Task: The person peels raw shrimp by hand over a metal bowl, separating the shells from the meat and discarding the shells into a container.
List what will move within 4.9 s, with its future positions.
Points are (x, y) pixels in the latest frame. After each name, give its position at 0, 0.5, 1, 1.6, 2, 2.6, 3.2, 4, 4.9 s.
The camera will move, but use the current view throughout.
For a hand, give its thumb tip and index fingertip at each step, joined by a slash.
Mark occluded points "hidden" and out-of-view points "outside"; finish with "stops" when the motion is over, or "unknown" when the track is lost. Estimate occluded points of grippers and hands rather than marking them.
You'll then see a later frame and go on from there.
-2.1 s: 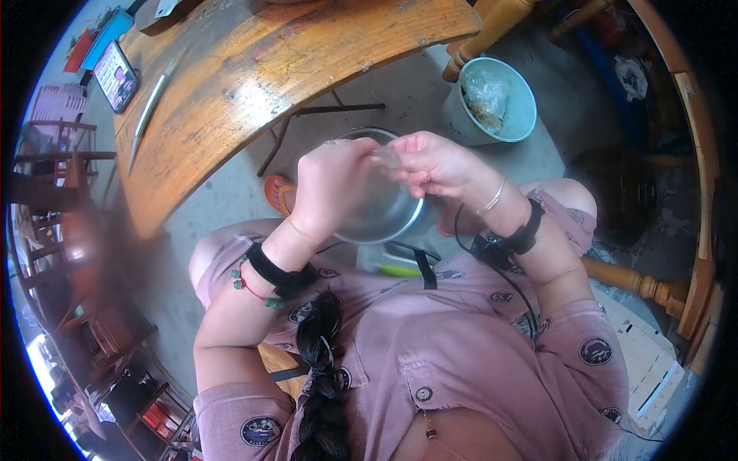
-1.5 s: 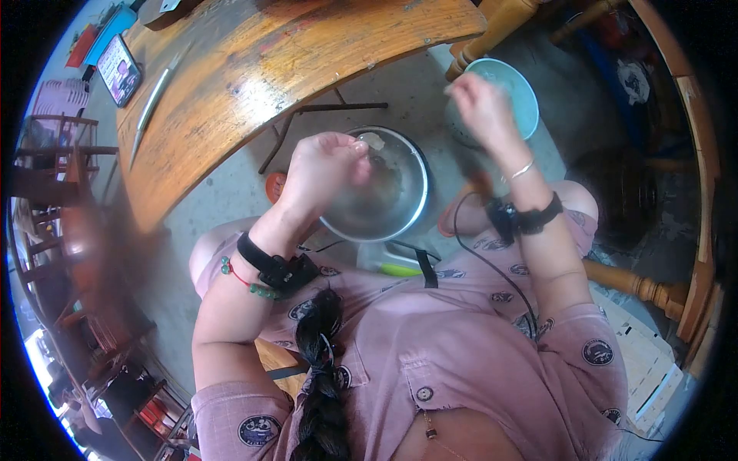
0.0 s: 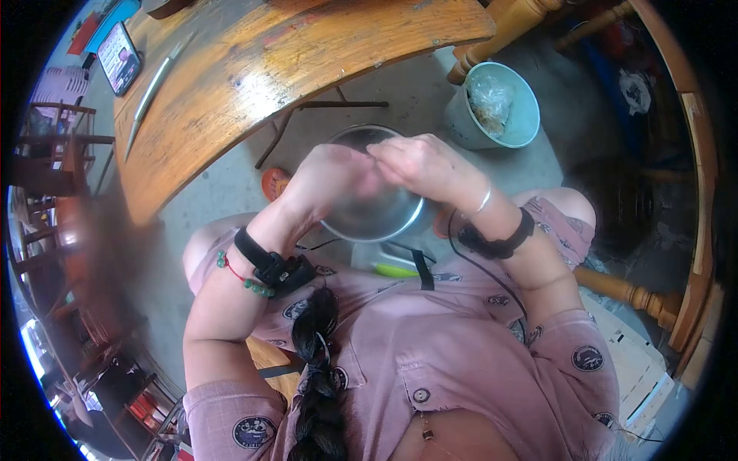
raw grey shrimp: (374, 159) (371, 162) (371, 163) (371, 164) (376, 166) (373, 166) (382, 163) (393, 156) (380, 147)
left hand: (367, 163)/(373, 171) (369, 171)/(365, 183) (367, 169)/(369, 180) (370, 169)/(373, 178) (370, 165)/(376, 177) (372, 172)/(374, 184) (375, 163)/(380, 177) (367, 154)/(375, 143) (366, 142)/(376, 155)
right hand: (384, 165)/(380, 152) (386, 176)/(386, 170) (383, 174)/(385, 169) (384, 172)/(376, 167) (388, 163)/(374, 157) (385, 174)/(387, 170) (388, 158)/(384, 160) (394, 140)/(381, 143) (517, 102)/(513, 88)

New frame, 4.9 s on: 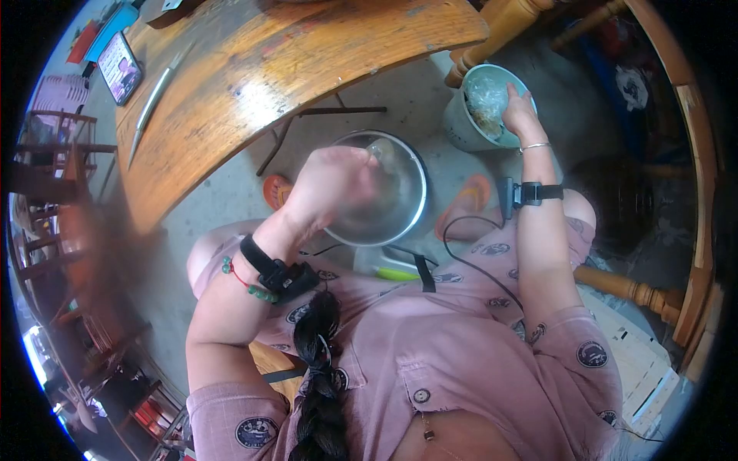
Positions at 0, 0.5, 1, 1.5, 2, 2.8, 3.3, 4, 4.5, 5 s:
raw grey shrimp: (378, 152) (379, 157) (373, 164) (380, 167) (382, 171) (389, 160) (382, 138) (395, 154) (391, 149) (388, 142)
left hand: (364, 148)/(374, 160) (364, 153)/(372, 165) (374, 172)/(374, 184) (376, 164)/(381, 178) (376, 166)/(380, 178) (373, 155)/(376, 149) (363, 139)/(374, 153) (372, 148)/(384, 163) stops
right hand: (514, 103)/(509, 90) (394, 162)/(378, 139) (389, 174)/(387, 170) (389, 167)/(379, 161) (390, 168)/(383, 163) (392, 141)/(382, 151) (378, 146)/(370, 140) (391, 144)/(383, 141) (388, 142)/(380, 136) (385, 142)/(376, 135)

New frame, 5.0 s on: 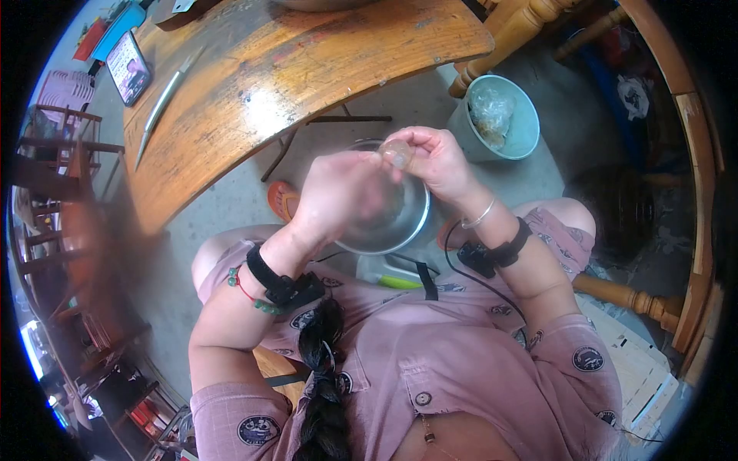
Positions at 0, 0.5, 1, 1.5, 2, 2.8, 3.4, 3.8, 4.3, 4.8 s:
raw grey shrimp: (395, 153) (397, 162) (393, 185) hidden hidden hidden hidden hidden hidden hidden
raw grey shrimp: hidden hidden hidden hidden hidden hidden outside outside outside (390, 166)
left hand: (378, 156)/(388, 169) (379, 159)/(388, 172) (384, 174)/(391, 188) (377, 194)/(377, 181) (371, 185)/(370, 171) (381, 193)/(385, 180) (382, 196)/(385, 187) (382, 194)/(384, 186) (366, 152)/(357, 153) (351, 134)/(348, 120)
right hand: (393, 153)/(384, 146) (396, 162)/(387, 148) (417, 139)/(414, 132) (521, 97)/(522, 97) (526, 117)/(522, 108) outside outside outside outside (398, 152)/(399, 160)

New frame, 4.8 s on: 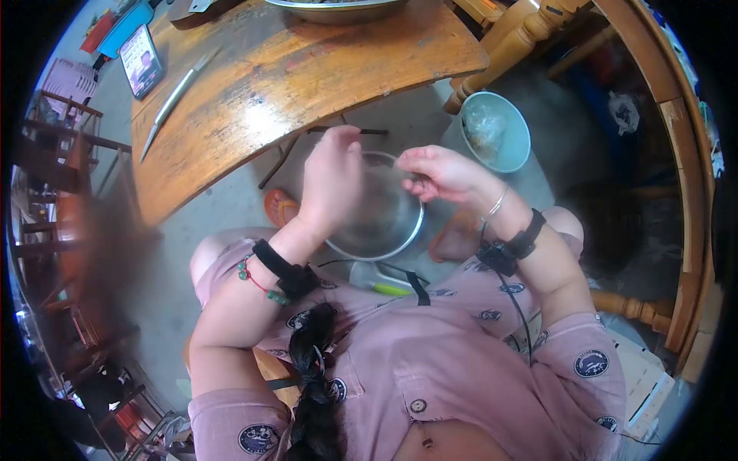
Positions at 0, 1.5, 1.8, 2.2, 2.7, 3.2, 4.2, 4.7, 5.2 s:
raw grey shrimp: (390, 173) (386, 176) (387, 179) (393, 183) (408, 188) (392, 178) (391, 181) (381, 182) (383, 186)
left hand: (355, 140)/(352, 128) (384, 180)/(378, 169) (388, 185)/(382, 173) (392, 189)/(387, 176) (399, 192)/(395, 177) (386, 183)/(382, 171) (380, 190)/(381, 185) (371, 183)/(372, 179) (382, 189)/(385, 193)
right hand: (398, 160)/(399, 167) (399, 184)/(407, 178) (399, 187)/(404, 180) (399, 194)/(404, 192) (401, 177)/(406, 196) (395, 186)/(397, 194) (410, 192)/(417, 185) (397, 189)/(389, 155) (396, 195)/(388, 179)

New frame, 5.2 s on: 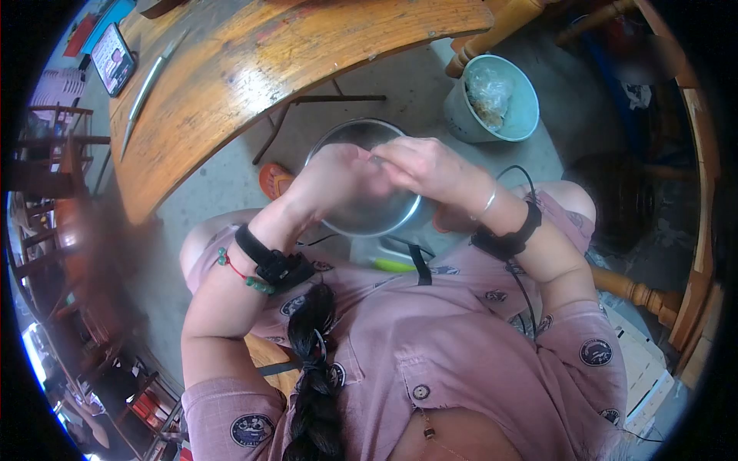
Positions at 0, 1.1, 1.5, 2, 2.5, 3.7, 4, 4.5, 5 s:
raw grey shrimp: (375, 160) (358, 132) (361, 133) (363, 134) (361, 132) (362, 133) (363, 135) (372, 148) (376, 152)
left hand: (374, 163)/(378, 167) (350, 135)/(355, 138) (353, 137)/(357, 142) (354, 135)/(354, 133) (353, 135)/(356, 138) (353, 134)/(358, 138) (355, 136)/(359, 139) (365, 144)/(368, 149) (366, 150)/(370, 158)
right hand: (389, 170)/(379, 153) (398, 201)/(397, 198) (404, 227)/(400, 218) (470, 103)/(472, 90) (391, 153)/(370, 123) (421, 163)/(422, 162) (430, 155)/(430, 152) (494, 71)/(491, 61) (499, 58)/(497, 53)

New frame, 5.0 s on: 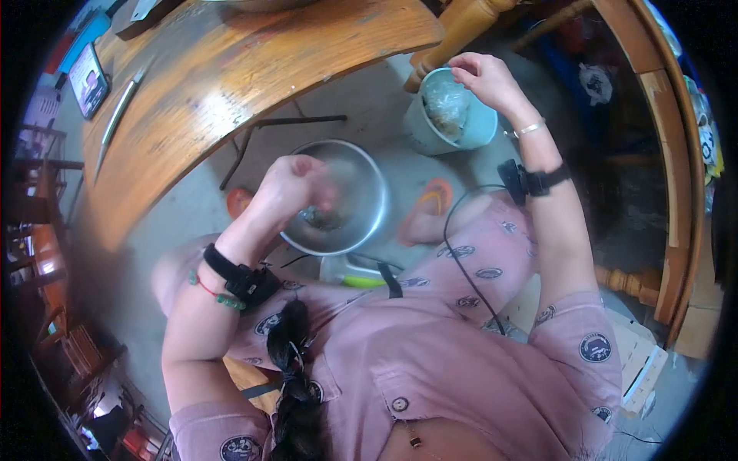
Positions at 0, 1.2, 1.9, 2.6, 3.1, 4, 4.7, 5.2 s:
left hand: (326, 168)/(331, 176) (331, 181)/(338, 191) (330, 173)/(336, 186) (331, 173)/(337, 186) (333, 180)/(339, 191) (331, 176)/(338, 186) (330, 169)/(336, 185) (337, 184)/(339, 199)
right hand: (453, 68)/(451, 64) (344, 182)/(338, 171) (344, 181)/(331, 163) (346, 179)/(331, 161) (348, 179)/(328, 168) (355, 177)/(332, 161) (347, 164)/(338, 158) (348, 187)/(343, 180)

